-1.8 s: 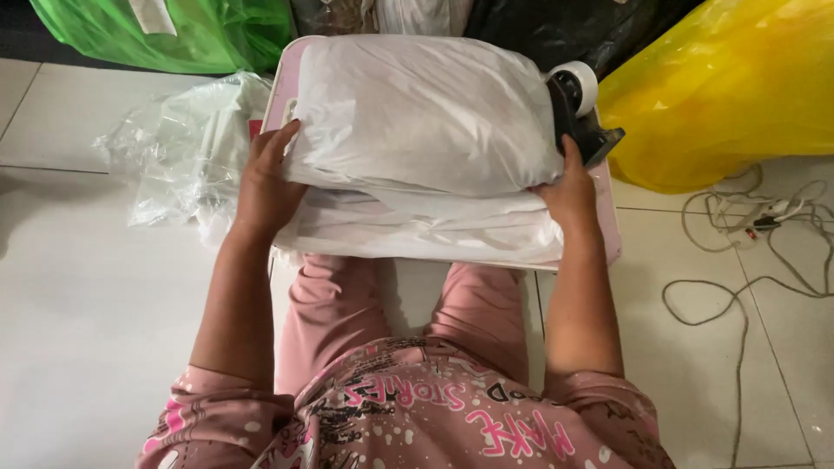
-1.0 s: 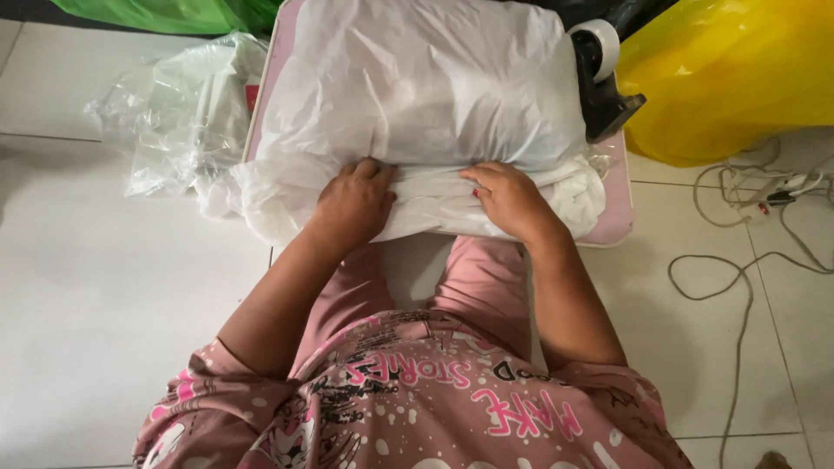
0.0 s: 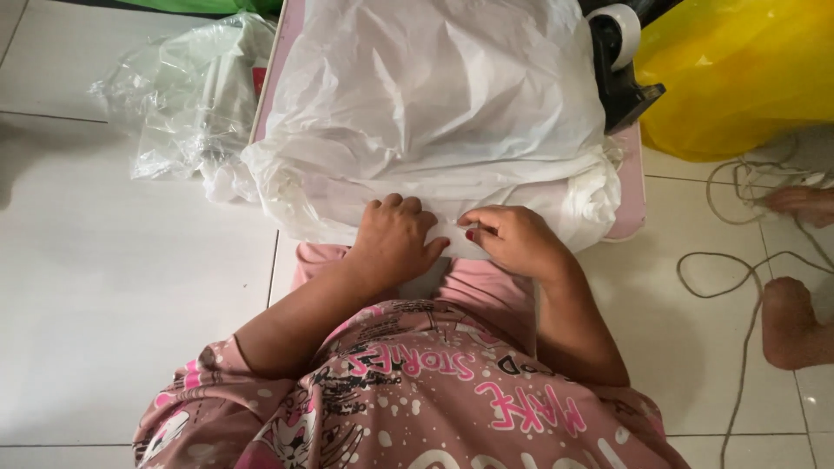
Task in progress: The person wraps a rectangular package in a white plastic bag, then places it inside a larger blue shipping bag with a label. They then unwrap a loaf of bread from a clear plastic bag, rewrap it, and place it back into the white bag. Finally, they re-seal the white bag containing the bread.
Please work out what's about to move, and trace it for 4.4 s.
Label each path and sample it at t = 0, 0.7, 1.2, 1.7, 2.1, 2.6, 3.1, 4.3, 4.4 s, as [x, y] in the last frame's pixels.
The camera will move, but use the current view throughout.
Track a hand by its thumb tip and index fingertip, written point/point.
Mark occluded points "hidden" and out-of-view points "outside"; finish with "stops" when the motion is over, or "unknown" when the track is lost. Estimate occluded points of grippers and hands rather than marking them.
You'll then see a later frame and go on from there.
left hand: [440, 237]/[427, 225] [451, 266]/[452, 242] [430, 229]/[433, 220] [433, 222]/[431, 224] [427, 216]/[421, 225] [452, 282]/[439, 270] [448, 249]/[444, 197] [420, 193]/[425, 164] [405, 198]/[398, 178]
right hand: [474, 236]/[462, 228] [464, 231]/[466, 232] [459, 227]/[469, 220] [447, 226]/[460, 231] [467, 221]/[471, 223] [513, 265]/[504, 251] [552, 199]/[509, 165] [452, 292]/[450, 285] [465, 286]/[460, 278]

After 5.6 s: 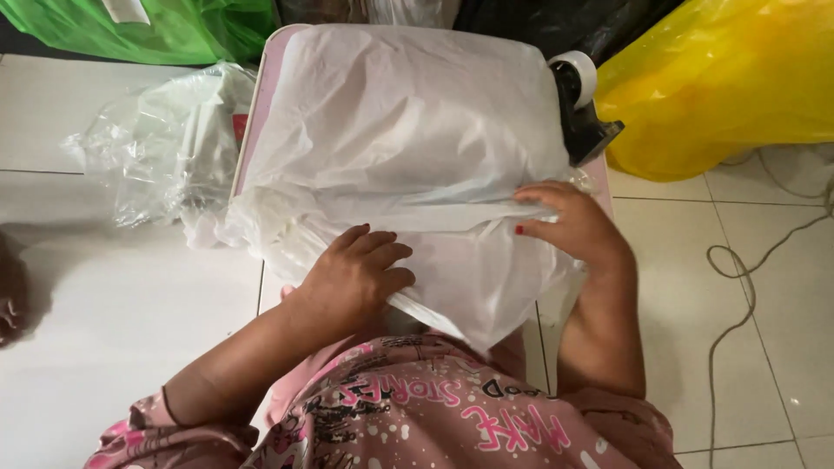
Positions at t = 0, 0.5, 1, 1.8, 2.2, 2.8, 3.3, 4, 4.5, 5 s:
package wrapped in white plastic bag: [410, 146] [394, 162] [404, 134] [410, 133] [404, 135] [407, 141] [413, 125] [408, 124] [413, 124] [406, 124]
left hand: [386, 279]/[408, 276] [366, 308]/[383, 295] [375, 151]/[395, 142] [375, 49]/[395, 93] [363, 115]/[365, 75] [258, 71]/[267, 57] [230, 163]/[228, 147] [365, 191]/[326, 123] [333, 95]/[329, 101] [331, 113]/[315, 119]
right hand: [518, 229]/[519, 201] [545, 241]/[540, 207] [557, 182]/[528, 173] [509, 53]/[513, 54] [453, 19]/[454, 18] [487, 29]/[487, 23] [577, 204]/[587, 187] [469, 185]/[492, 145] [501, 132]/[512, 134] [483, 153]/[507, 163]

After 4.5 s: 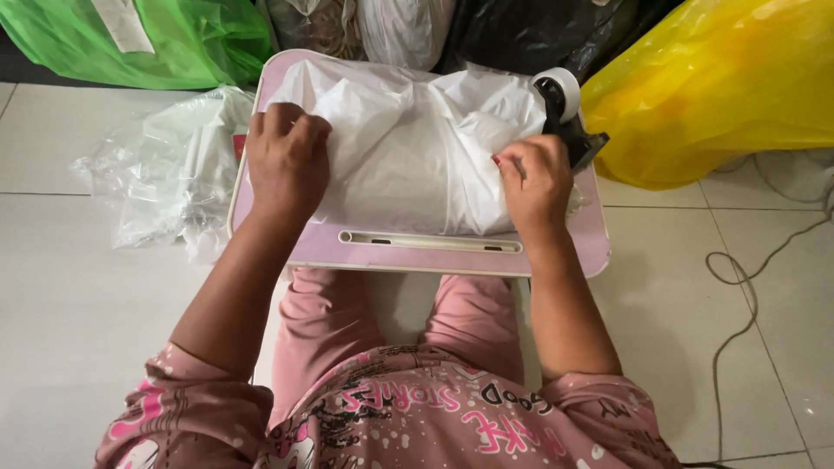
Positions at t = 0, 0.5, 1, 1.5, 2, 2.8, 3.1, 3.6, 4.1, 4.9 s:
package wrapped in white plastic bag: [407, 147] [401, 146] [401, 142] [400, 142] [407, 141] [390, 181] [397, 170] [410, 164] stops
left hand: [326, 124]/[322, 129] [326, 140]/[310, 145] [326, 133]/[297, 88] [306, 181]/[288, 148] [294, 187]/[275, 147] [217, 104]/[246, 150] [278, 156]/[288, 166] [302, 169]/[281, 183] [319, 217]/[289, 195] [250, 105]/[280, 130]
right hand: [491, 154]/[501, 156] [474, 175]/[499, 184] [495, 162]/[520, 129] [518, 198]/[537, 164] [506, 202]/[529, 154] [527, 129]/[532, 136] [521, 125]/[501, 135] [560, 152]/[546, 152] [533, 153]/[531, 161] [540, 89]/[510, 97]

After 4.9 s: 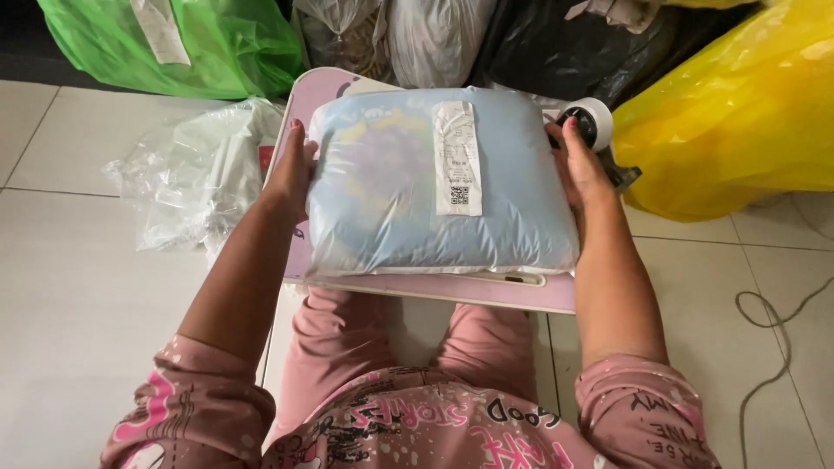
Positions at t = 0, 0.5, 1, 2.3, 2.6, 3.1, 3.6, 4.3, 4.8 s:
package wrapped in white plastic bag: [437, 182] [438, 187] [432, 187] [422, 172] [424, 169] [434, 178] [432, 180] [436, 180] [427, 171]
left hand: [293, 116]/[316, 141] [320, 93]/[292, 114] [299, 125]/[294, 108] [325, 233]/[307, 201] [317, 221]/[323, 222] [336, 219]/[305, 211] [338, 175]/[313, 159] [336, 118]/[326, 113] [408, 168]/[389, 124]
right hand: [575, 118]/[542, 123] [557, 135]/[562, 127] [561, 139]/[549, 144] [544, 206]/[537, 186] [541, 208]/[538, 186] [557, 210]/[559, 199] [556, 170]/[543, 168] [552, 125]/[545, 128] [476, 164]/[493, 121]

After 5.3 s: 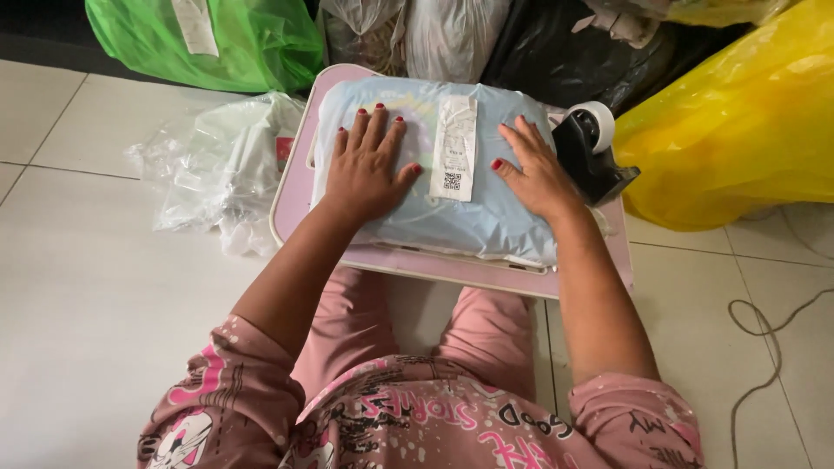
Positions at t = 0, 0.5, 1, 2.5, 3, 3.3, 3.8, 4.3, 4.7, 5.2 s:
package wrapped in white plastic bag: [437, 169] [433, 173] [441, 169] [436, 160] [444, 178] [442, 182] [447, 177] [449, 175] [445, 177] [448, 185]
left hand: [418, 162]/[399, 117] [300, 169]/[299, 155] [314, 193]/[314, 175] [343, 177]/[323, 165] [335, 131]/[311, 125] [344, 134]/[337, 129] [344, 135]/[341, 130] [344, 133]/[339, 128] [318, 126]/[328, 128] [365, 112]/[349, 101]
right hand: [492, 160]/[503, 122] [519, 203]/[539, 171] [545, 212]/[563, 194] [548, 207]/[565, 187] [569, 141]/[561, 141] [561, 152]/[553, 161] [561, 142]/[554, 160] [562, 141]/[554, 159] [567, 149]/[561, 155] [561, 136]/[558, 140]

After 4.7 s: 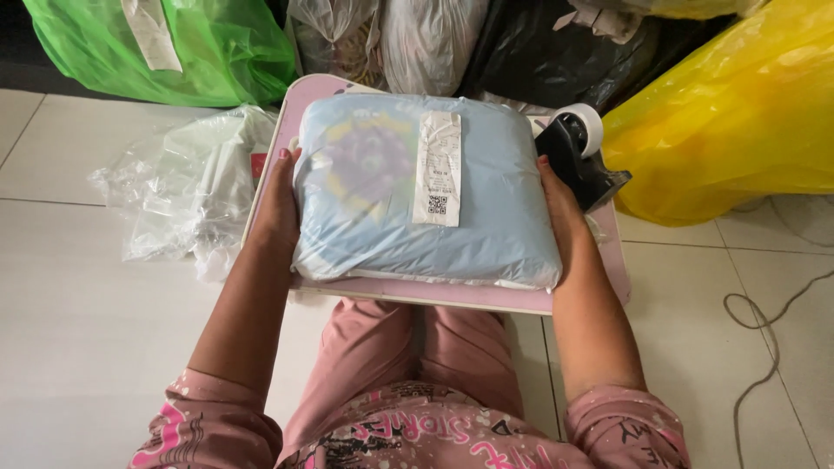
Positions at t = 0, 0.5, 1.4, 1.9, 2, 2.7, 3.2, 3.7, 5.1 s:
package wrapped in white plastic bag: [424, 191] [427, 199] [409, 203] [435, 198] [437, 207] [430, 220] [406, 182] [431, 177] [413, 196]
left hand: [291, 149]/[303, 150] [337, 132]/[323, 122] [329, 139]/[316, 129] [336, 142]/[323, 131] [339, 149]/[326, 136] [338, 139]/[318, 138] [303, 121]/[300, 115] [290, 208]/[292, 192] [420, 289]/[428, 261]
right hand: [542, 157]/[538, 163] [536, 144]/[534, 148] [522, 142]/[514, 147] [541, 145]/[532, 149] [544, 150]/[537, 153] [573, 188]/[548, 191] [529, 133]/[522, 130] [559, 250]/[558, 224] [530, 278]/[547, 197]

